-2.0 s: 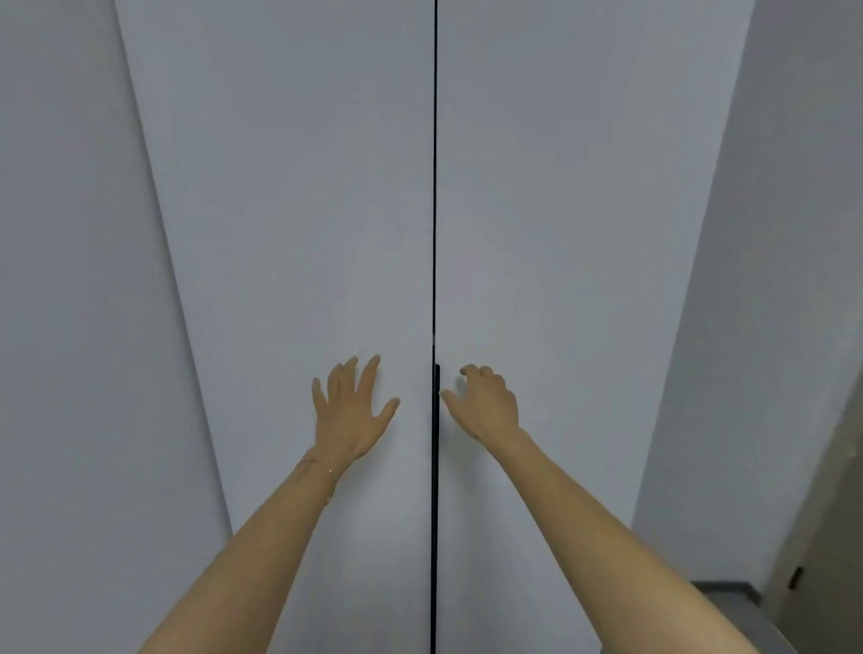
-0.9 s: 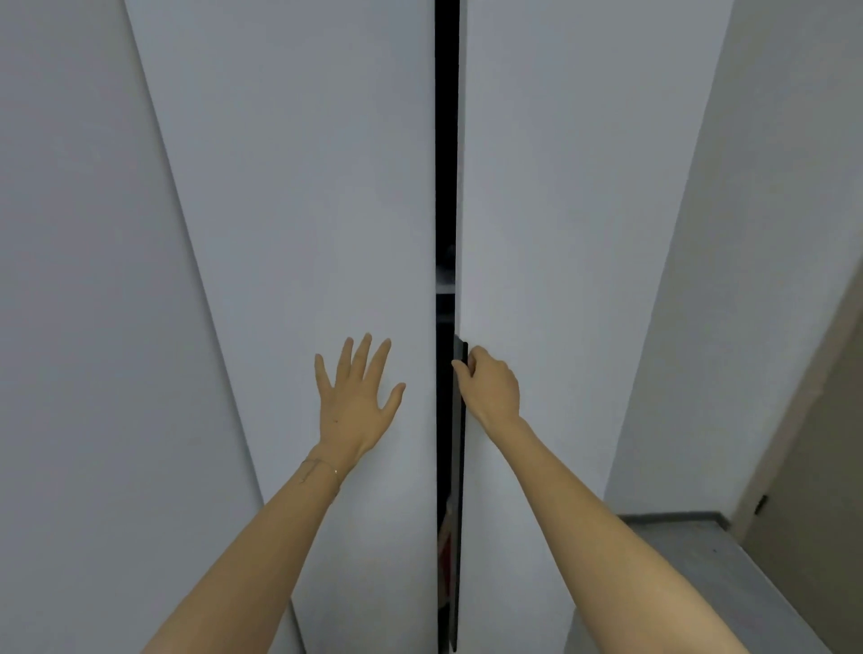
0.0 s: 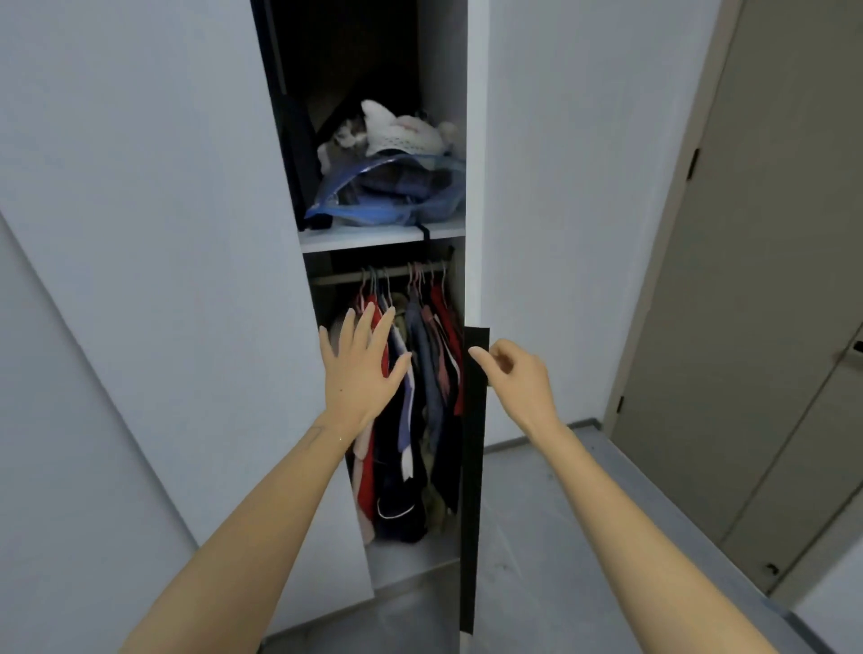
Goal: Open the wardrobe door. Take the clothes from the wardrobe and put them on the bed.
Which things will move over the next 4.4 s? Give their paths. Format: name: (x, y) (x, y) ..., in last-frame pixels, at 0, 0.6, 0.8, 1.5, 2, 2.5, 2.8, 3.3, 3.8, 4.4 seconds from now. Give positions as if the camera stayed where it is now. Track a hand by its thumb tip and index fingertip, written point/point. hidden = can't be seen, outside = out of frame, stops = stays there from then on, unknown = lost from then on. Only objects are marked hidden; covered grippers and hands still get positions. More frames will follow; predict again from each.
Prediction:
grey wardrobe door with black handle: (476, 270) (528, 278) (522, 335) stops
plain grey wardrobe door: (175, 283) (175, 283) (175, 283) (175, 283) (178, 261) (189, 278) (173, 299) (91, 346) (30, 379) (118, 451)
left hand: (405, 350)/(387, 310) (509, 367)/(479, 328) (469, 360)/(440, 323) (264, 319)/(241, 283) (248, 307)/(222, 276) (259, 308)/(223, 278) (209, 349)/(172, 316) (77, 429)/(33, 392) outside (156, 488)/(111, 441)
right hand: (473, 346)/(503, 375) (597, 344)/(602, 352) (565, 331)/(616, 288) (324, 318)/(346, 272) (292, 278)/(298, 270) (294, 291)/(293, 310) (258, 321)/(256, 354) (137, 433)/(122, 444) (199, 483)/(211, 442) (288, 455)/(295, 404)

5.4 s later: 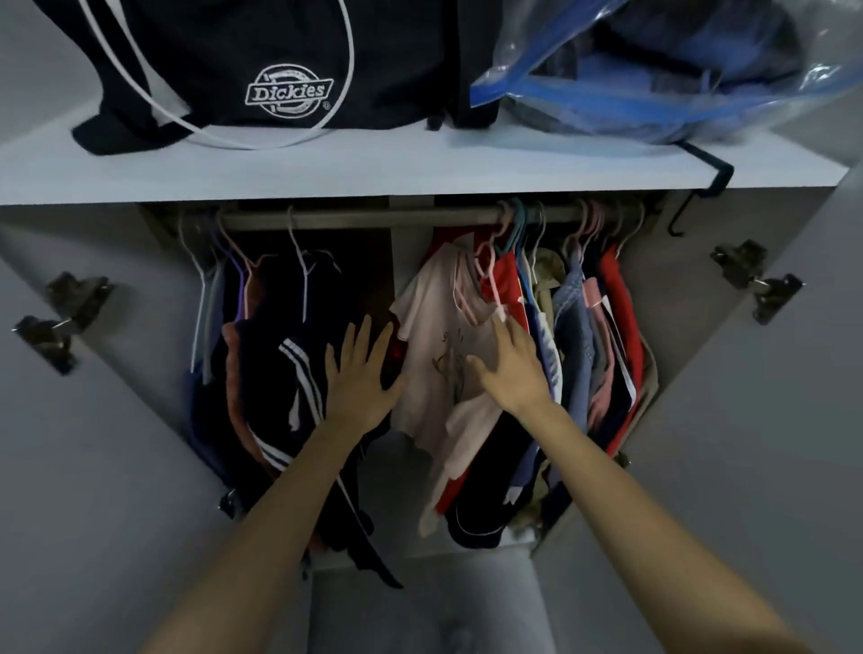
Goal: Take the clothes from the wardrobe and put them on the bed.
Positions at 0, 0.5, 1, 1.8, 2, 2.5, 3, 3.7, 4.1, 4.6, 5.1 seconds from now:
pink T-shirt on pink hanger: (445, 357) (453, 346) (451, 354) (472, 422) (482, 468) outside outside hidden hidden hidden hidden
left hand: (408, 370)/(385, 324) (430, 318)/(410, 285) (432, 281)/(425, 255) (443, 295)/(448, 284) (486, 334)/(485, 328) (677, 562)/(674, 552) outside unknown
right hand: (469, 355)/(497, 313) (481, 317)/(501, 282) (493, 297)/(489, 295) (536, 357)/(533, 366) (582, 418)/(578, 422) outside unknown

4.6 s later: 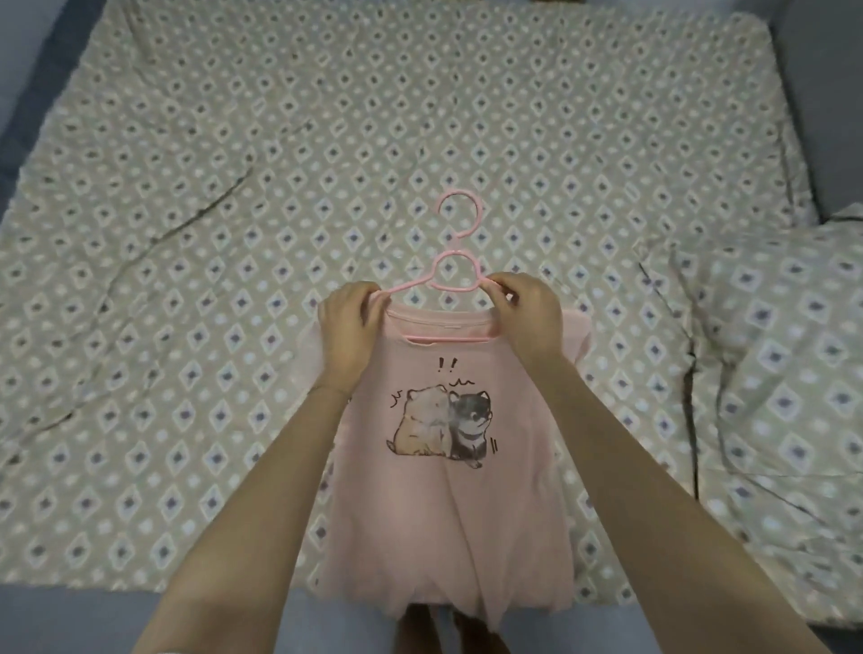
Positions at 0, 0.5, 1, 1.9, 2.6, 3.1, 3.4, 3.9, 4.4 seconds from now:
pink T-shirt on pink hanger: (445, 445) (447, 443) (419, 449) stops
left hand: (381, 293)/(382, 303) (407, 288)/(405, 290) (383, 308)/(375, 280) unknown
right hand: (484, 281)/(485, 288) (479, 284)/(479, 280) (454, 308)/(465, 275) unknown

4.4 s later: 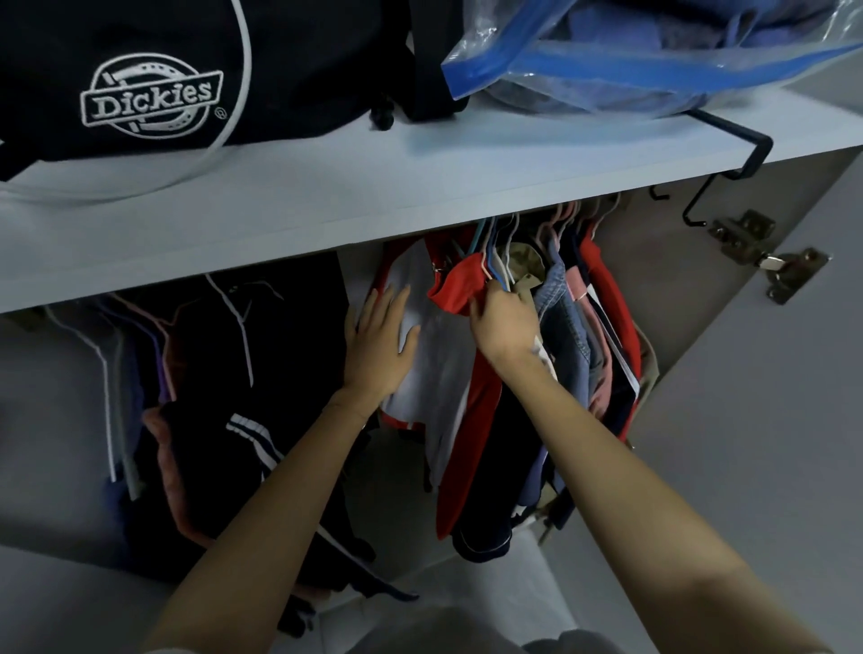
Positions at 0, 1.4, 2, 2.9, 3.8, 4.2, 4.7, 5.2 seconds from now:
red and white jacket on blue hanger: (442, 357) (523, 488) outside hidden hidden hidden hidden hidden
left hand: (415, 325)/(400, 290) (523, 381)/(508, 365) outside unknown
right hand: (477, 296)/(492, 298) (652, 461)/(670, 474) outside unknown

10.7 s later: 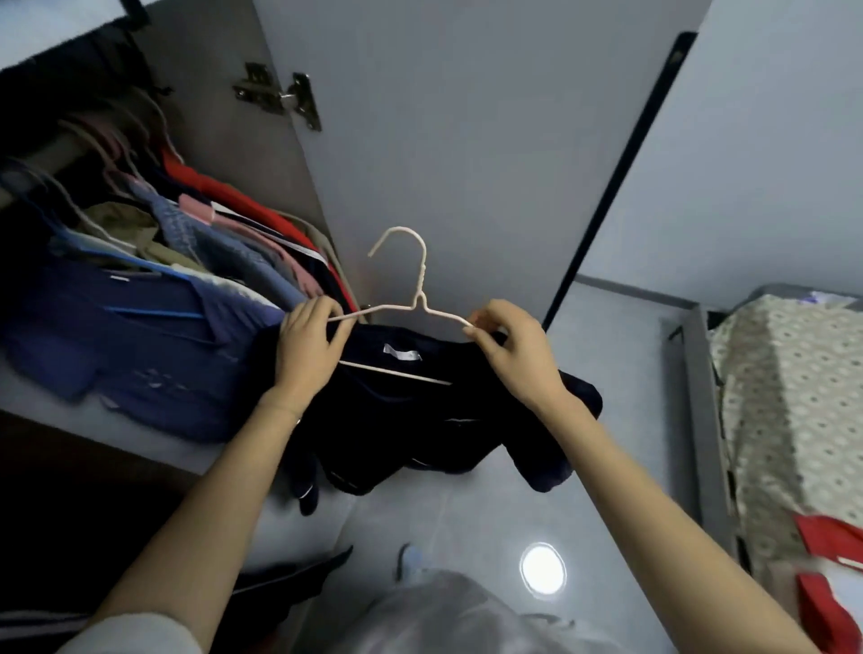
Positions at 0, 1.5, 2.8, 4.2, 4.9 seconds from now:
dark navy pajama top on hanger: (418, 418) outside outside outside hidden
left hand: (350, 317)/(336, 325) outside outside outside (521, 456)/(487, 414)
right hand: (468, 328)/(471, 331) outside outside outside (585, 442)/(575, 387)

